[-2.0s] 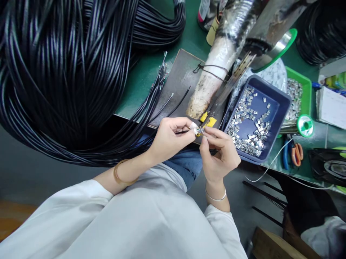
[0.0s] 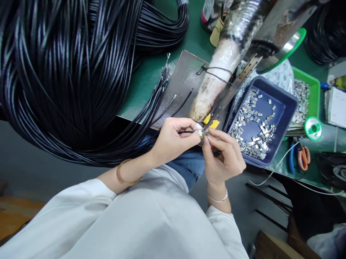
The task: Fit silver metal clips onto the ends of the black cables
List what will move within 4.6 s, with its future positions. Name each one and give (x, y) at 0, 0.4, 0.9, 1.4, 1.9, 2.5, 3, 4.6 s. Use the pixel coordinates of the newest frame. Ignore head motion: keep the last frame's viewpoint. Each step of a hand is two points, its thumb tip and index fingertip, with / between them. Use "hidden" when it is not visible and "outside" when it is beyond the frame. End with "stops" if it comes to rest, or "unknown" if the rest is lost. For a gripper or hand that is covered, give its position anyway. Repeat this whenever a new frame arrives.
black cable: (187, 132) (187, 133) (185, 139) (187, 133) (188, 132) (185, 134) (185, 135) (176, 153)
silver metal clip: (205, 133) (204, 133) (201, 143) (204, 133) (206, 133) (205, 133) (206, 133) hidden
left hand: (201, 133)/(199, 139) (200, 136)/(199, 138) (200, 143)/(196, 144) (200, 136)/(199, 140) (202, 134)/(202, 137) (201, 134)/(199, 135) (198, 134)/(202, 135) (182, 156)/(184, 152)
right hand: (205, 139)/(206, 138) (203, 143)/(206, 145) (202, 148)/(202, 149) (203, 139)/(204, 138) (204, 140)/(205, 140) stops

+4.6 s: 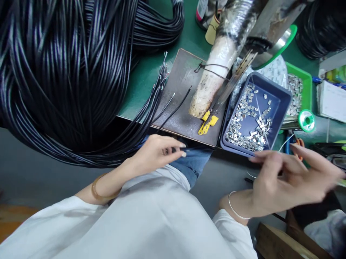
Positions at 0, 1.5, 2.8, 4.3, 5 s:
black cable: (181, 103) (187, 139) (185, 137) (188, 129) (176, 126)
silver metal clip: hidden (210, 134) (201, 139) (202, 129) (191, 125)
left hand: (183, 153)/(185, 149) (204, 141)/(203, 142) (201, 141)/(197, 143) (200, 130)/(200, 133) (190, 126)/(188, 131)

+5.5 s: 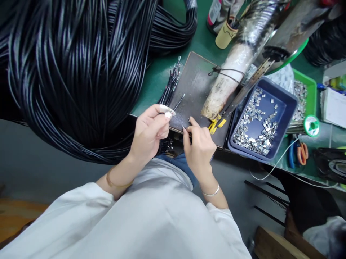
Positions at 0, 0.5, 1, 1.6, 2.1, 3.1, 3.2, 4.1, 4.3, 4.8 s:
black cable: (165, 115) (163, 120) (176, 130) (197, 133) (200, 131) (198, 129) (198, 128) (199, 129) (197, 130) (197, 136)
silver metal clip: (174, 113) (174, 121) (190, 130) (214, 134) (215, 132) (216, 129) (216, 129) (217, 128) (214, 129) (215, 134)
left hand: (175, 115)/(171, 114) (174, 122)/(171, 121) (190, 131)/(187, 132) (213, 135)/(211, 138) (212, 133)/(211, 136) (212, 131)/(210, 135) (211, 129)/(210, 135) (211, 131)/(211, 134) (210, 131)/(211, 135) (210, 138)/(207, 139)
right hand: (186, 130)/(186, 133) (185, 132)/(185, 134) (196, 139)/(195, 141) (219, 143)/(222, 144) (215, 141)/(217, 142) (216, 135)/(217, 135) (216, 134)/(217, 133) (215, 132)/(217, 133) (214, 136)/(216, 138) (216, 137)/(219, 140)

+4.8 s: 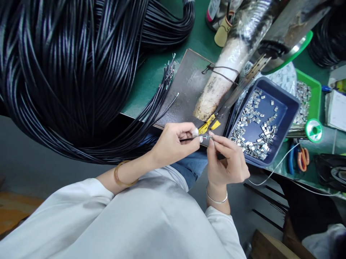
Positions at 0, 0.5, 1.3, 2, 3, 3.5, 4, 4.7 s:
yellow plastic clamp: (210, 125) (210, 125) (210, 125) (210, 125) (210, 125) (210, 125) (217, 126) (222, 135)
black cable: (170, 106) (170, 106) (170, 106) (170, 106) (170, 106) (170, 106) (170, 106) outside
silver metal clip: (207, 137) (204, 144) (209, 132) (210, 132) (211, 132) (207, 144) hidden hidden
left hand: (202, 140)/(199, 142) (200, 148)/(200, 149) (202, 136)/(200, 139) (203, 135)/(204, 137) (204, 135)/(205, 138) (199, 146)/(201, 149) (170, 126)/(170, 122) (132, 238)/(151, 240)
right hand: (209, 140)/(211, 143) (207, 147)/(205, 141) (208, 140)/(210, 141) (209, 139)/(212, 140) (208, 137)/(210, 138) (226, 143)/(229, 142) (217, 134)/(219, 133) (214, 144)/(224, 158)

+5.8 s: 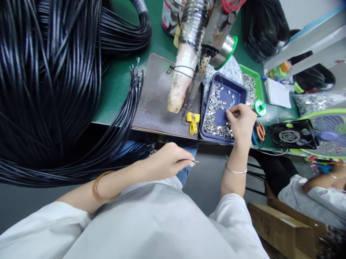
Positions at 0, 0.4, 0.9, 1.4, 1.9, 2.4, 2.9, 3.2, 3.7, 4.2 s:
black cable: (185, 161) (170, 132) (171, 131) (172, 136) (170, 133) (167, 127) (168, 126) stops
silver metal clip: (228, 111) (226, 114) (184, 129) (184, 131) (183, 133) (182, 128) (182, 124) stops
thin solder wire: (222, 90) (222, 94) (196, 106) (194, 108) (195, 107) (197, 107) (198, 107) hidden hidden hidden
left hand: (192, 162)/(189, 171) (179, 133)/(178, 132) (186, 133)/(181, 135) (181, 134)/(183, 136) (186, 135)/(182, 136) (183, 131)/(180, 133) (180, 127)/(179, 133) (181, 126)/(182, 127) (181, 123)/(183, 125) (181, 126)/(182, 129)
right hand: (228, 110)/(230, 114) (225, 116)/(227, 119) (186, 131)/(185, 132) (187, 134)/(185, 134) (193, 131)/(193, 130) (193, 133)/(193, 134) (186, 134)/(188, 134) (185, 132)/(187, 133) stops

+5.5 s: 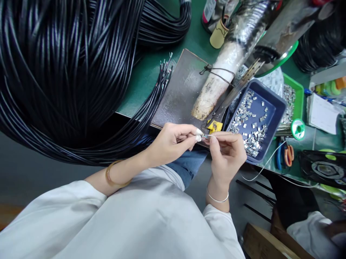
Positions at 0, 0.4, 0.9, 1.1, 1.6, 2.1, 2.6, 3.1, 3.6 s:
black cable: (190, 137) (189, 132) (190, 134) (188, 140) (187, 134) (189, 131) (189, 131) (188, 166) hidden
silver metal clip: (208, 136) (205, 131) (207, 132) (206, 136) (207, 134) (209, 131) (209, 131) (204, 172) hidden
thin solder wire: hidden hidden (232, 123) (227, 121) (227, 118) (226, 115) (236, 116) (247, 119) (262, 122)
left hand: (201, 139)/(203, 143) (201, 134)/(205, 136) (203, 137)/(208, 138) (199, 140)/(209, 139) (200, 135)/(201, 138) (203, 132)/(204, 135) (203, 132)/(206, 135) (195, 168)/(199, 167) (141, 133)/(138, 109)
right hand: (211, 138)/(213, 140) (205, 138)/(206, 137) (210, 143)/(213, 140) (201, 142)/(201, 144) (218, 142)/(224, 140) (206, 136)/(208, 137) (206, 135)/(207, 137) (241, 146)/(244, 147) (278, 185)/(320, 193)

